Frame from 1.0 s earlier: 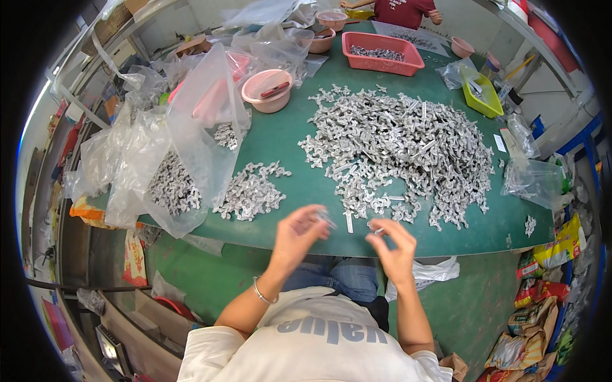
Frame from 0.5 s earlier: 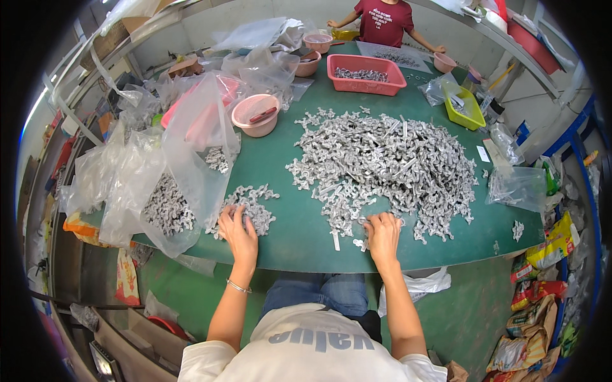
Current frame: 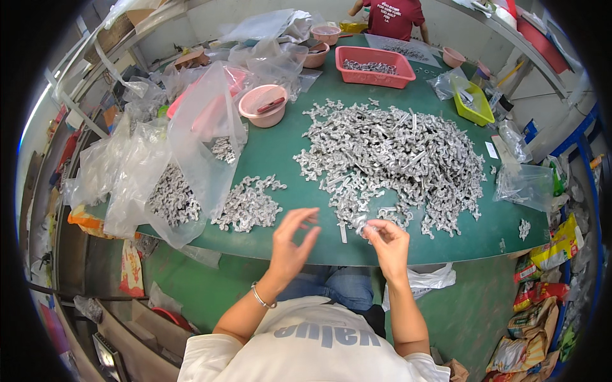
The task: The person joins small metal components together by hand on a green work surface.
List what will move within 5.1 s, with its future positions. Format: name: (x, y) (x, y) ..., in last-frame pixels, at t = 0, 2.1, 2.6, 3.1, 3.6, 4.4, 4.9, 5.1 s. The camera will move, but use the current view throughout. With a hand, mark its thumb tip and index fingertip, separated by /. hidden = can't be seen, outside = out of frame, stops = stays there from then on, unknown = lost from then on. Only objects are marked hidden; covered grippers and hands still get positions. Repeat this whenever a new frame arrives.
small grey metal casting: (362, 226) (365, 266) (369, 276) (367, 280) (366, 278) (360, 275) stops
right hand: (368, 229)/(368, 224) (370, 277)/(378, 265) (358, 297)/(377, 286) (355, 302)/(375, 290) (356, 298)/(376, 284) (382, 274)/(380, 274) stops

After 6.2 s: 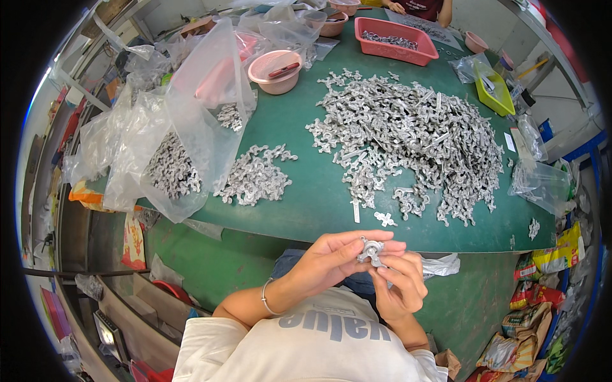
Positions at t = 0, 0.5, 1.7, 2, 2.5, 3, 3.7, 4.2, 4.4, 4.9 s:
small grey metal casting: (371, 251) (352, 232) (348, 236) (347, 238) (348, 243) (349, 249) (354, 256) stops
small grey metal casting: hidden (420, 211) (379, 245) (379, 247) (380, 254) (383, 262) (391, 271) stops
left hand: (361, 239)/(390, 234) (345, 219)/(362, 218) (364, 238)/(372, 236) (363, 241)/(371, 240) (365, 245)/(372, 247) (368, 257)/(375, 253) (372, 266)/(381, 261) stops
right hand: (369, 269)/(381, 267) (413, 221)/(421, 213) (393, 247)/(385, 253) (394, 252)/(385, 261) (397, 259)/(387, 275) (400, 267)/(391, 282) (423, 273)/(398, 286) (423, 281)/(400, 287) (423, 282)/(400, 288) (419, 273)/(399, 290)

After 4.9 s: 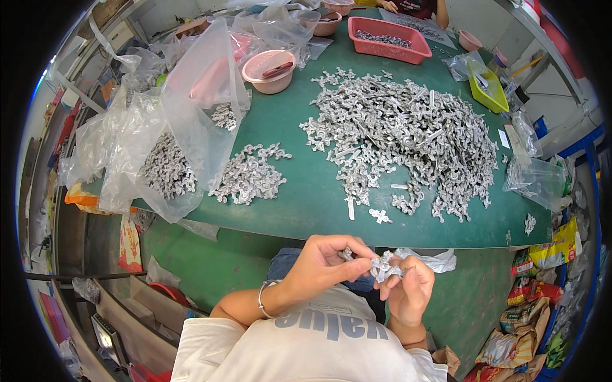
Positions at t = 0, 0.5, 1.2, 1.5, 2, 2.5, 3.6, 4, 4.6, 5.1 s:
cross-shaped metal casting: (381, 216) (381, 216) (381, 216) (381, 216) (381, 212) (368, 212) (360, 214) stops
small grey metal casting: (346, 254) (344, 250) (332, 240) (324, 227) (314, 213) (340, 227) hidden (317, 189) (407, 220) (392, 231)
small grey metal casting: (384, 266) (378, 260) (366, 245) (240, 182) hidden hidden hidden hidden hidden hidden
thin flat metal strip: (351, 209) (351, 209) (351, 209) (351, 209) (351, 209) (351, 208) (338, 195) (353, 175) (494, 217) (564, 201)
thin flat metal strip: (399, 186) (399, 186) (399, 186) (399, 186) (399, 186) (399, 186) (409, 177) (414, 196) (508, 220) (568, 203)
left hand: (366, 263)/(375, 258) (362, 263)/(369, 250) (347, 245)/(354, 228) (247, 180)/(244, 171) (320, 208)/(321, 198) (349, 228)/(350, 215) (323, 202)/(325, 196) (329, 178)/(333, 173) (417, 222)/(420, 217) (402, 227)/(406, 224)
right hand: (414, 267)/(395, 285) (382, 273)/(393, 261) (388, 257)/(396, 244) (389, 224)/(394, 214) (389, 222)/(394, 219) (374, 223)/(378, 221) (405, 180)/(405, 177) (409, 181)/(405, 181) (499, 216)/(492, 211) (571, 202)/(567, 198)

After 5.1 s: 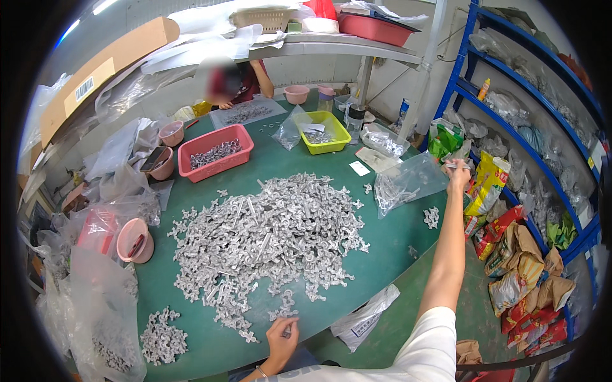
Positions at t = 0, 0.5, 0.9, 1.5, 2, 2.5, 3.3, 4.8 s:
small grey metal casting: (287, 331) (293, 331) hidden hidden hidden hidden hidden (234, 341)
small grey metal casting: hidden hidden hidden hidden hidden hidden (279, 300) (265, 325)
left hand: (294, 323)/(296, 319) (299, 323)/(300, 317) (262, 369)/(269, 366) outside outside outside (242, 373)/(242, 365) (250, 332)/(251, 333)
right hand: (460, 160)/(454, 161) (445, 170)/(443, 168) (373, 311)/(371, 314) (312, 370)/(313, 370) (300, 366)/(303, 367) (331, 341)/(331, 343) (272, 305)/(272, 298) (274, 324)/(270, 323)

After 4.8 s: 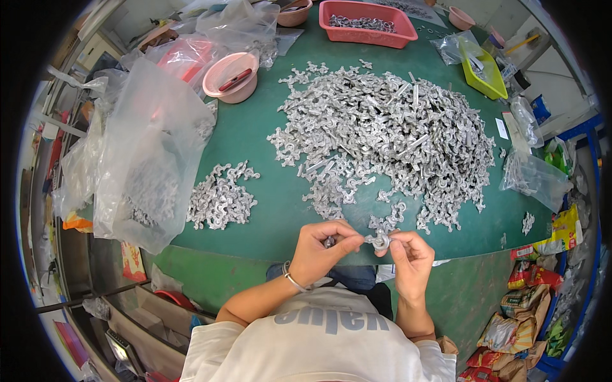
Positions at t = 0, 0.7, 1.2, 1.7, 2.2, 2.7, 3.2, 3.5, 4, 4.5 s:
small grey metal casting: (330, 242) (325, 256) (334, 256) (347, 234) (363, 246) (363, 249) (371, 255) (376, 258) (380, 262) (391, 279)
small grey metal casting: (380, 240) (374, 250) (391, 249) (383, 257) (380, 273) (378, 277) (393, 279) (394, 282) (395, 286) (396, 298)
left hand: (357, 240)/(357, 241) (334, 229)/(358, 242) (330, 222)/(362, 221) (353, 240)/(361, 219) (352, 246)/(364, 230) (350, 248)/(365, 233) (359, 250)/(375, 236) (362, 252)/(378, 238) (364, 255)/(381, 240) (376, 270)/(393, 255)
right hand: (390, 243)/(386, 239) (394, 245)/(383, 244) (410, 238)/(399, 240) (378, 247)/(372, 244) (383, 250)/(367, 258) (385, 256)/(366, 263) (379, 274)/(370, 270) (381, 278)/(376, 270) (379, 286)/(377, 276) (385, 305)/(378, 290)

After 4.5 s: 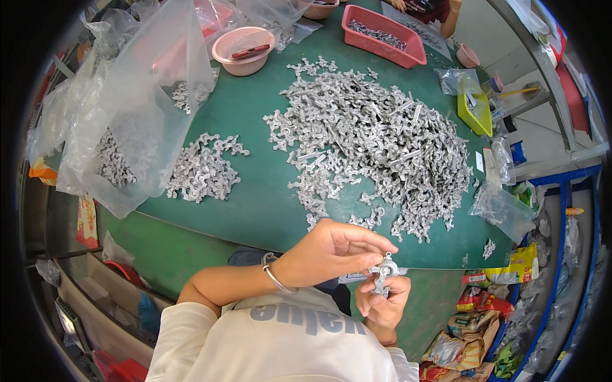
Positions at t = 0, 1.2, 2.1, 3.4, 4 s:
left hand: (375, 261)/(390, 249) (378, 262)/(392, 253) (374, 263)/(388, 253) (369, 263)/(381, 250) (366, 270)/(376, 262)
right hand: (373, 298)/(366, 283) (379, 300)/(370, 283) (388, 299)/(368, 291) (391, 270)/(395, 259) (385, 278)/(384, 272)

